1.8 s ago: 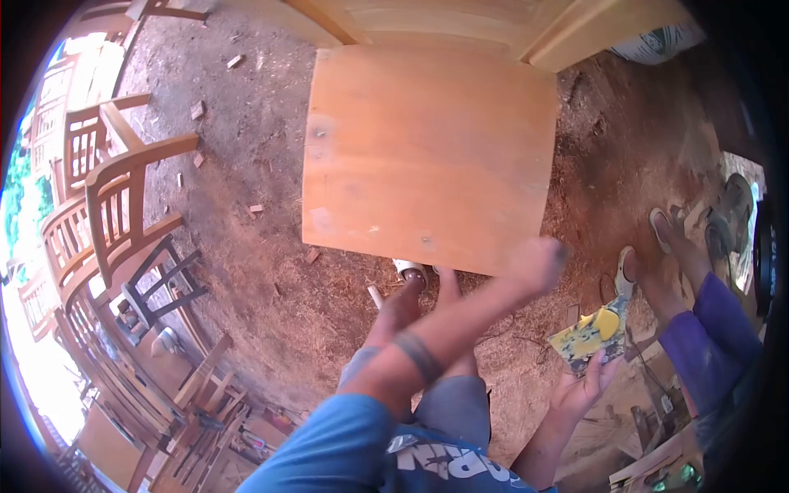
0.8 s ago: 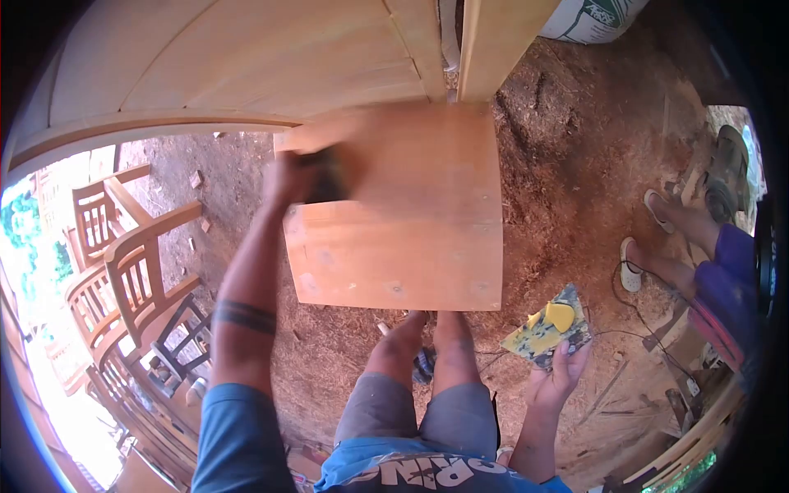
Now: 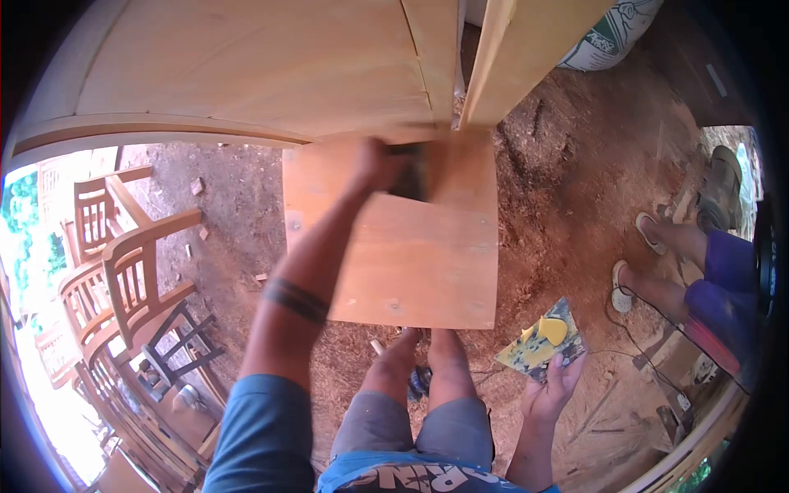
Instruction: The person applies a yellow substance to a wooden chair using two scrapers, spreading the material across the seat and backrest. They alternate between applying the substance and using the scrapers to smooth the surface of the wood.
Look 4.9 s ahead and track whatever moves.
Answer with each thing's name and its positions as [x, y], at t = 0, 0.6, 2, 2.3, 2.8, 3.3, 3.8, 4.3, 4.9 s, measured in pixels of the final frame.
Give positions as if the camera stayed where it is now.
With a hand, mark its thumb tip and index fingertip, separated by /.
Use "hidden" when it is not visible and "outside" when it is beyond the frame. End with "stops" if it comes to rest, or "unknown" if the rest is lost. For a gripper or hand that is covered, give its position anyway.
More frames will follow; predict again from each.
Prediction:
dark metal scraper: [409, 171] [236, 418] outside hidden outside outside outside outside [216, 473]
yellow-stained mottled scraper: [544, 343] [351, 465] outside outside outside outside outside outside [327, 448]
left hand: [401, 156]/[388, 155] [210, 414]/[217, 402] unknown
right hand: [561, 355]/[571, 331] [372, 491]/[391, 451] unknown

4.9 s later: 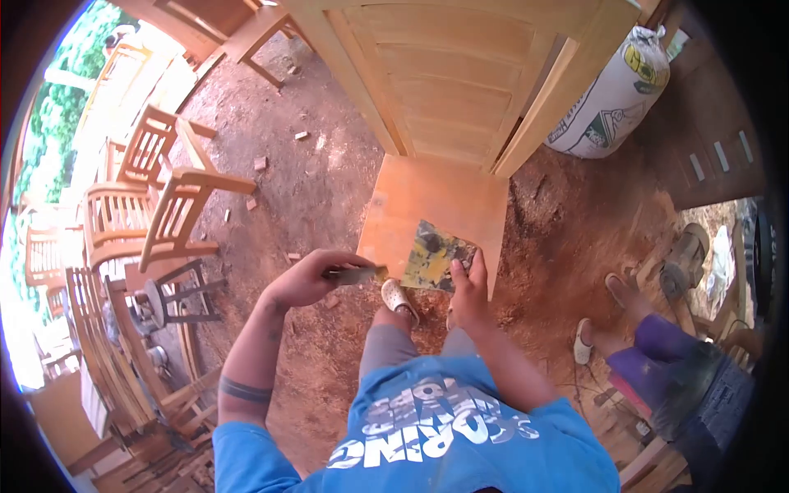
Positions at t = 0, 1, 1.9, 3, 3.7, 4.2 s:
dark metal scraper: [353, 274] [371, 155] [374, 169] [364, 231] [381, 204] [358, 262]
yellow-stained mottled scraper: [438, 259] [441, 202] stops
left hand: [340, 281]/[368, 263] [359, 166]/[372, 155] [379, 179]/[390, 170] [367, 242]/[380, 231] [373, 207]/[385, 205] [360, 277]/[371, 261]
right hand: [453, 262]/[459, 240] [454, 199]/[456, 197] stops

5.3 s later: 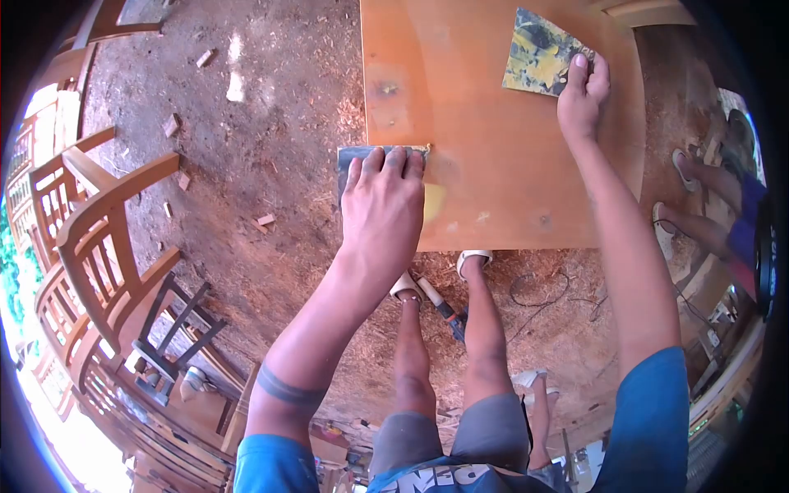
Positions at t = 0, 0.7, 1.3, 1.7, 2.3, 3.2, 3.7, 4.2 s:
dark metal scraper: [377, 170] [379, 212] [384, 215] [401, 220] [324, 247] [368, 320] [331, 169] [354, 348]
yellow-stained mottled scraper: [544, 54] [542, 53] [541, 53] [541, 57] [531, 99] [402, 277] [501, 281] [465, 305]
left hand: [403, 200]/[412, 161] [412, 250]/[416, 200] [412, 248]/[419, 205] [428, 243]/[430, 212] [327, 273]/[312, 236] [364, 330]/[374, 301] [323, 187]/[346, 166] [355, 363]/[349, 332]
right hand: [576, 53]/[575, 48] [575, 52]/[575, 46] [573, 52]/[574, 49] [577, 54]/[574, 49] [569, 103]/[559, 92] [448, 270]/[443, 246] [529, 281]/[521, 253] [506, 309]/[501, 288]

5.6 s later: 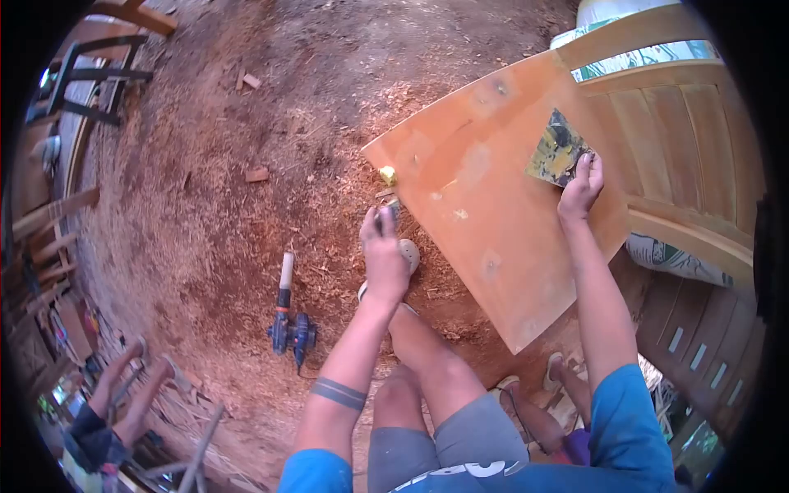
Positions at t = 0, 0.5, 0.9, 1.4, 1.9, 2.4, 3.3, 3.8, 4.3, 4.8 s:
dark metal scraper: [387, 214] [393, 244] [383, 223] [388, 202] [439, 244] [421, 215] [406, 235] [418, 205] [390, 201] [492, 294]
left hand: [385, 244]/[378, 204] [396, 247]/[413, 212] [385, 230]/[410, 203] [383, 219]/[414, 203] [457, 252]/[456, 220] [441, 228]/[443, 198] [400, 248]/[393, 205] [439, 231]/[405, 200] [389, 237]/[384, 190] [496, 292]/[498, 261]
right hand: [587, 153]/[578, 146] [581, 151]/[576, 149] [580, 150]/[575, 149] [579, 151]/[572, 150] [578, 149]/[570, 150] [577, 140]/[567, 139] stops

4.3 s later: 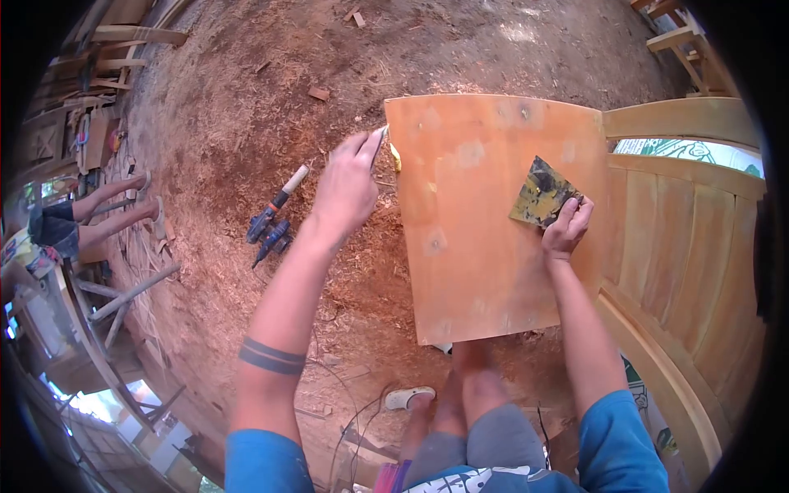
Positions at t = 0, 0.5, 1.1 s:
dark metal scraper: [376, 145] [416, 267] [423, 298]
left hand: [359, 169]/[377, 136] [420, 268]/[438, 245] [433, 311]/[444, 289]

